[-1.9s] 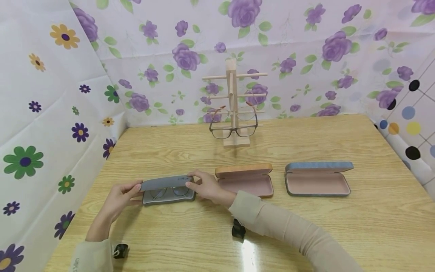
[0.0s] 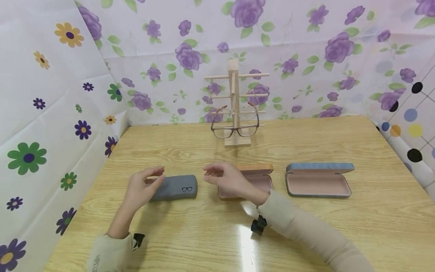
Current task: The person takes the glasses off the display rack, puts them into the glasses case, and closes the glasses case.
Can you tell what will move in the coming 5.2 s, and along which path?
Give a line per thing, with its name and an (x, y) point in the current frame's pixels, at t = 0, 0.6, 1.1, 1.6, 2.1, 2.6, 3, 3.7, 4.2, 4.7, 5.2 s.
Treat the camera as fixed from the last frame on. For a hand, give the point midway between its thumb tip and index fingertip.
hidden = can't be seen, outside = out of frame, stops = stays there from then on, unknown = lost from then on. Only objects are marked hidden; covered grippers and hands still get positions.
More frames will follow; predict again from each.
left hand: (164, 171) (176, 159) (184, 145) (187, 134) (192, 126) (198, 116) (205, 110) (208, 109) (207, 109) (206, 111) (205, 112)
right hand: (202, 173) (214, 161) (224, 148) (239, 128) (251, 116) (257, 107) stops

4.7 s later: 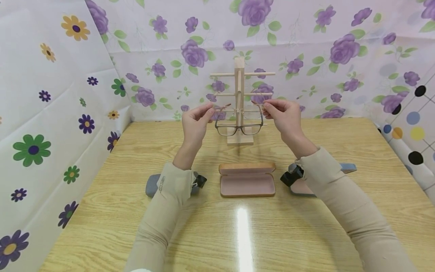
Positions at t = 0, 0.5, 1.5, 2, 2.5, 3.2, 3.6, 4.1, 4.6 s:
thin gold-framed glasses: (239, 111) (239, 112) (239, 114) (241, 118) (242, 124) (242, 133) (243, 139) (243, 144) (242, 148)
left hand: (211, 108) (210, 109) (208, 114) (208, 120) (209, 123) (209, 130) (210, 134) stops
right hand: (260, 104) (262, 104) (263, 109) (265, 114) (268, 118) (270, 126) (269, 132) (269, 138) (268, 142)

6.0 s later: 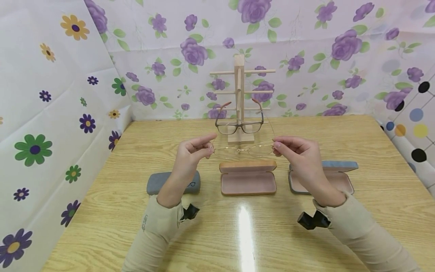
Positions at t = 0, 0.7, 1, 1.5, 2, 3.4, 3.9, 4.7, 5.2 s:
left hand: (212, 141) (213, 143) (213, 144) (214, 145) (216, 146) stops

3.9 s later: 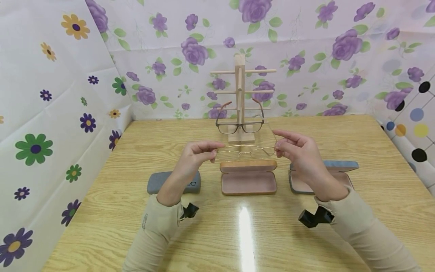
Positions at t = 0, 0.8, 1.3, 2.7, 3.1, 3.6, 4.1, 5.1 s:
right hand: (270, 136) (268, 135) (267, 136) (263, 139) (262, 141) (263, 144) (264, 145) (266, 149)

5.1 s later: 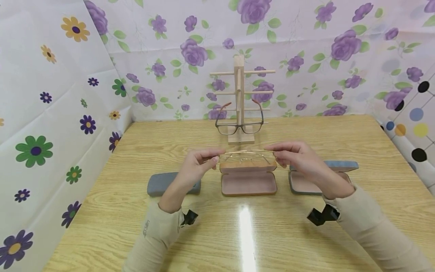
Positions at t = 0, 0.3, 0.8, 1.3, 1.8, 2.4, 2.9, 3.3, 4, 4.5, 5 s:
thin gold-framed glasses: (247, 158) (247, 161) (247, 165) (248, 169) (248, 172) (249, 176) (249, 178) (249, 179) stops
left hand: (219, 154) (221, 157) (221, 160) (222, 164) (223, 168) (224, 173) (225, 175) (225, 176) (225, 178) stops
right hand: (265, 149) (266, 154) (266, 157) (266, 161) (266, 164) (266, 169) (266, 172) (266, 174) (266, 176) stops

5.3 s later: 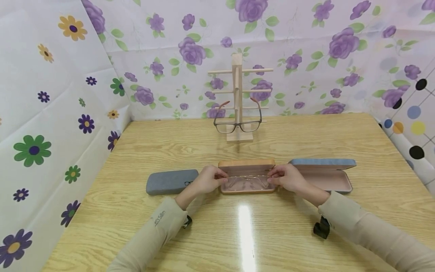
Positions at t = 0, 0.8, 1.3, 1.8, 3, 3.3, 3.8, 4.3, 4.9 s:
left hand: (225, 178) (224, 177) (224, 177) (219, 174) (221, 156) (222, 158) (223, 161) (222, 163) (222, 169)
right hand: (264, 177) (264, 176) (266, 177) (268, 174) (264, 159) (262, 159) (261, 160) (261, 163) (262, 168)

